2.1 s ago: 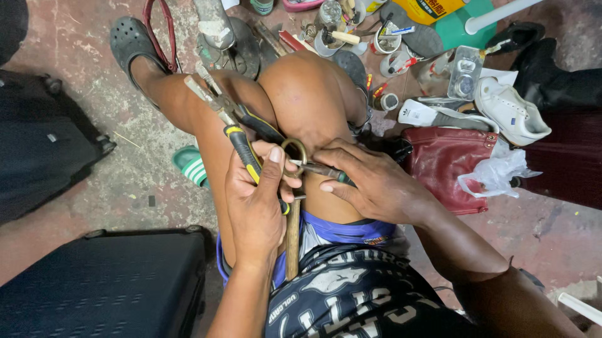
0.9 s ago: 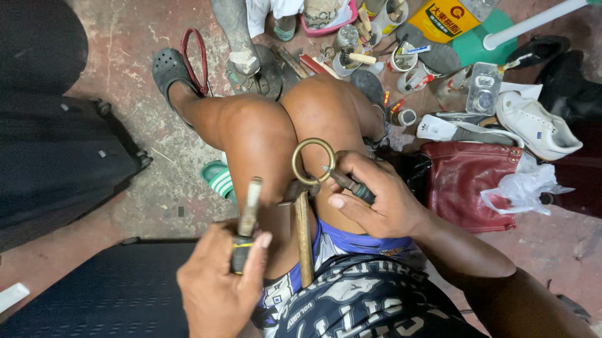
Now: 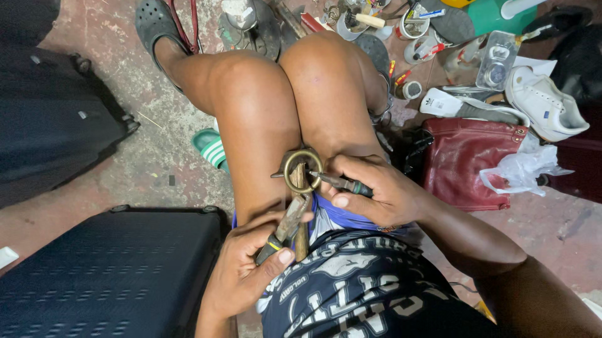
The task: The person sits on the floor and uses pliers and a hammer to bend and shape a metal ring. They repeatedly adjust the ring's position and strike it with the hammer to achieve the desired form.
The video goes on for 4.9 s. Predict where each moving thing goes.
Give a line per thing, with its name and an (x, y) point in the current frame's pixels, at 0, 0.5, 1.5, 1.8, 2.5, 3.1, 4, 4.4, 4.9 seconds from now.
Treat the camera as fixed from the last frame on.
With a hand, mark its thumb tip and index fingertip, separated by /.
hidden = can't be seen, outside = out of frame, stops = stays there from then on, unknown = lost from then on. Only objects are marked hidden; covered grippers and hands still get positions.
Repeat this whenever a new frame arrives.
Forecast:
brass metal ring: (303, 172) (305, 183) (304, 176) (298, 181) (290, 172) (268, 166) (275, 189) (269, 192) (279, 191)
yellow and black combination pliers: (277, 240) (270, 240) (262, 222) (261, 228) (269, 224) (266, 216) (270, 227) (272, 234) (275, 230)
green-handled needle-nose pliers: (346, 184) (347, 192) (346, 185) (343, 188) (331, 180) (335, 207) (320, 212) (315, 219) (321, 214)
left hand: (293, 254)/(298, 241) (289, 253)/(289, 237) (274, 226)/(253, 223) (272, 240)/(266, 224) (282, 230)/(266, 232) (282, 216)/(270, 212) (282, 226)/(253, 223) (289, 233)/(278, 225) (290, 229)/(278, 222)
right hand: (334, 202)/(333, 189) (333, 205)/(332, 183) (342, 201)/(334, 171) (335, 201)/(337, 178) (329, 187)/(327, 159) (340, 215)/(301, 211) (328, 211)/(320, 240) (322, 211)/(322, 242) (326, 209)/(322, 236)

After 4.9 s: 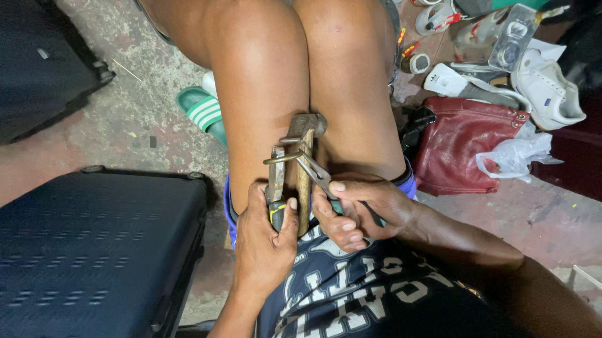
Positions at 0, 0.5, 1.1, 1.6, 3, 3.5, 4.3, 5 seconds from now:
brass metal ring: (282, 159) (286, 154) (286, 146) (282, 144) (247, 138) (237, 125) (309, 75) (327, 65)
yellow and black combination pliers: (276, 201) (278, 198) (287, 192) (285, 188) (264, 190) (252, 185) (310, 139) (326, 126)
green-handled needle-nose pliers: (329, 187) (331, 182) (335, 178) (332, 169) (299, 113) (348, 94) (398, 124) (391, 126)
wooden-handled hammer: (304, 178) (304, 178) (304, 178) (304, 178) (305, 169) (318, 137) (299, 115) (299, 115)
left hand: (291, 201)/(279, 193) (293, 197)/(276, 184) (304, 189)/(288, 182) (300, 186)/(285, 178) (285, 186)/(273, 187) (274, 181)/(255, 177) (334, 139)/(307, 125) (349, 125)/(328, 114)
right hand: (336, 182)/(328, 211) (336, 181)/(331, 210) (343, 170)/(320, 206) (335, 157)/(337, 193) (294, 151)/(286, 113) (326, 98)/(339, 82) (394, 123)/(360, 127) (379, 153)/(368, 137)

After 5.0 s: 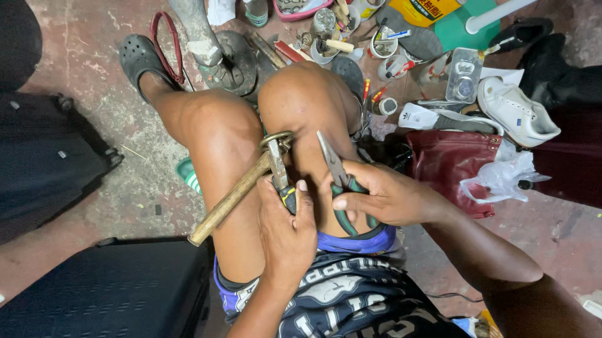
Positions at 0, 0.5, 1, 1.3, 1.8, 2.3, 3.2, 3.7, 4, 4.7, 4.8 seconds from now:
brass metal ring: (277, 139) (274, 145) (271, 147) (271, 149) (271, 148) (273, 145) (264, 148) (266, 148) (268, 150) (253, 154) (258, 156)
yellow and black combination pliers: (285, 188) (286, 191) (286, 192) (286, 194) (285, 193) (286, 191) (278, 192) (276, 193) (274, 200) (259, 207) (265, 208)
green-handled needle-nose pliers: (341, 179) (347, 165) (323, 178) (325, 182) (324, 175) (323, 177) (317, 165) (321, 158) (324, 155) (312, 162) (315, 166)
left hand: (303, 185)/(286, 176) (305, 186)/(289, 180) (303, 186)/(292, 177) (305, 187)/(291, 179) (303, 189)/(289, 183) (301, 192)/(286, 178) (296, 187)/(282, 185) (291, 188)/(274, 188) (288, 195)/(267, 190) (276, 203)/(251, 204) (279, 204)/(251, 201)
right hand: (334, 206)/(325, 191) (346, 188)/(334, 180) (335, 181)/(306, 174) (339, 192)/(307, 184) (327, 180)/(300, 169) (338, 175)/(305, 186) (320, 147)/(315, 183) (319, 138)/(318, 174) (321, 137)/(322, 174) (309, 142)/(310, 176) (316, 153)/(315, 183)

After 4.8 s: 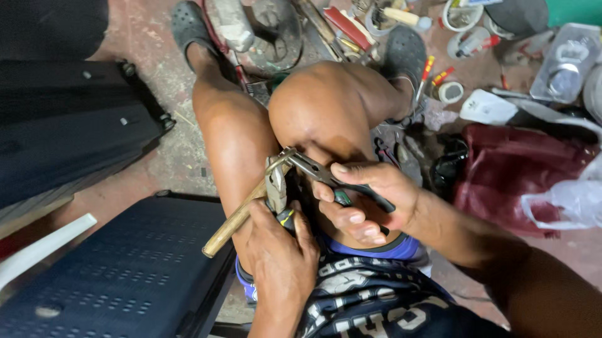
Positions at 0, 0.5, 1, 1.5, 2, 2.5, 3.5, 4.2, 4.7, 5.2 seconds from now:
brass metal ring: (278, 161) (269, 159) (272, 157) (270, 163) (278, 167) (288, 159) (269, 174) (279, 160) (276, 169) (273, 161)
yellow and black combination pliers: (281, 211) (286, 209) (289, 212) (288, 212) (286, 210) (285, 206) (272, 212) (277, 204) (274, 220) (203, 225)
green-handled needle-nose pliers: (334, 181) (314, 187) (314, 184) (314, 191) (326, 189) (332, 189) (318, 202) (370, 181) (300, 145) (305, 136)
left hand: (296, 209)/(269, 202) (310, 209)/(297, 200) (310, 210)/(285, 198) (308, 209)/(290, 195) (301, 206)/(290, 195) (295, 208)/(268, 176) (285, 211)/(268, 191) (287, 204)/(273, 184) (286, 232)/(284, 215) (233, 219)/(230, 207)
right hand: (338, 167)/(331, 199) (327, 188)/(316, 206) (331, 177)/(324, 201) (333, 189)/(322, 210) (339, 187)/(327, 207) (335, 184)/(325, 200) (324, 200)/(313, 218) (337, 211)/(337, 183) (279, 165)/(279, 152) (279, 152)/(285, 141)

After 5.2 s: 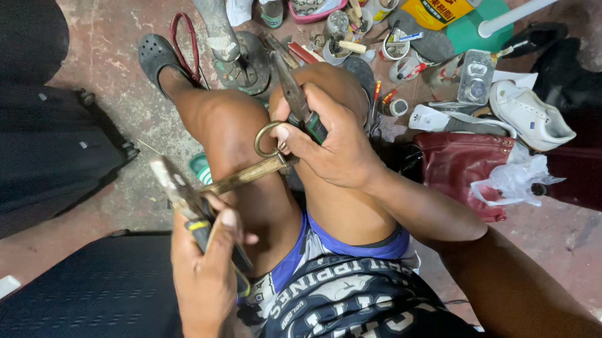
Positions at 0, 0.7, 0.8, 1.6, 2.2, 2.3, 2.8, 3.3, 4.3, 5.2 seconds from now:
brass metal ring: (272, 140) (275, 145) (278, 144) (293, 156) (290, 148) (292, 146) (293, 148) (300, 151) (294, 164) (304, 162)
yellow and black combination pliers: (196, 220) (236, 161) (241, 162) (262, 163) (256, 160) (260, 159) (260, 157) (270, 160) (259, 179) (277, 181)
green-handled needle-nose pliers: (303, 112) (307, 121) (307, 122) (309, 140) (316, 124) (320, 123) (315, 129) (321, 134) (361, 133) (364, 216)
left hand: (229, 209)/(223, 200) (273, 160)/(249, 148) (275, 162)/(252, 149) (289, 164)/(279, 143) (288, 154)/(286, 145) (288, 153)/(286, 147) (281, 150)/(287, 147) (293, 152)/(295, 147) (283, 173)/(282, 173) (302, 174)/(295, 171)
right hand: (278, 130)/(284, 119) (285, 149)/(290, 125) (288, 151)/(292, 122) (301, 158)/(294, 134) (300, 141)/(294, 131) (304, 141)/(297, 132) (299, 147)/(295, 141) (309, 150)/(299, 143) (349, 148)/(339, 131) (364, 227)/(366, 230)

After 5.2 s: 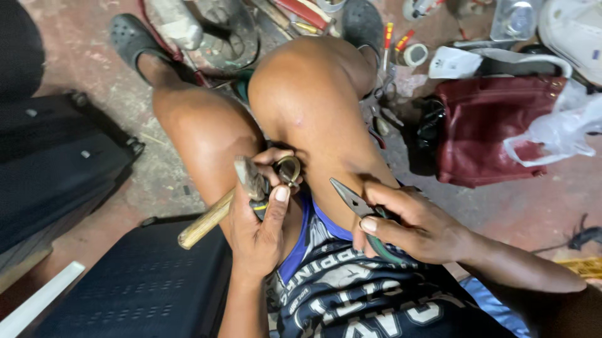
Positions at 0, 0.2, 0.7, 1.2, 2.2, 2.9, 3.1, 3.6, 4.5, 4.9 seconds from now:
brass metal ring: (287, 170) (295, 176) (293, 176) (282, 179) (300, 171) (301, 169) (298, 171) (297, 171) (308, 167) (307, 168)
yellow and black combination pliers: (258, 197) (267, 204) (259, 201) (252, 204) (277, 195) (281, 192) (280, 192) (279, 191) (291, 184) (292, 186)
green-handled needle-nose pliers: (366, 212) (373, 215) (419, 127) (413, 133) hidden hidden hidden hidden hidden hidden
thin pointed metal tool: hidden hidden hidden hidden (340, 191) (346, 188) (344, 190) (340, 190) (335, 179) (339, 174)
left hand: (284, 187)/(279, 180) (292, 191)/(281, 165) (286, 194)/(282, 179) (276, 196)/(274, 190) (299, 184)/(291, 173) (299, 186)/(288, 157) (296, 185)/(287, 161) (294, 187)/(288, 167) (306, 179)/(294, 158) (306, 180)/(293, 158)
right hand: (366, 225)/(369, 226) (367, 243)/(364, 230) (412, 136)/(423, 135) (398, 128)/(408, 126) (366, 214)/(352, 178) (384, 227)/(360, 181) (392, 228)/(359, 185) (406, 235)/(353, 176) (393, 209)/(339, 157) (395, 202)/(357, 153)

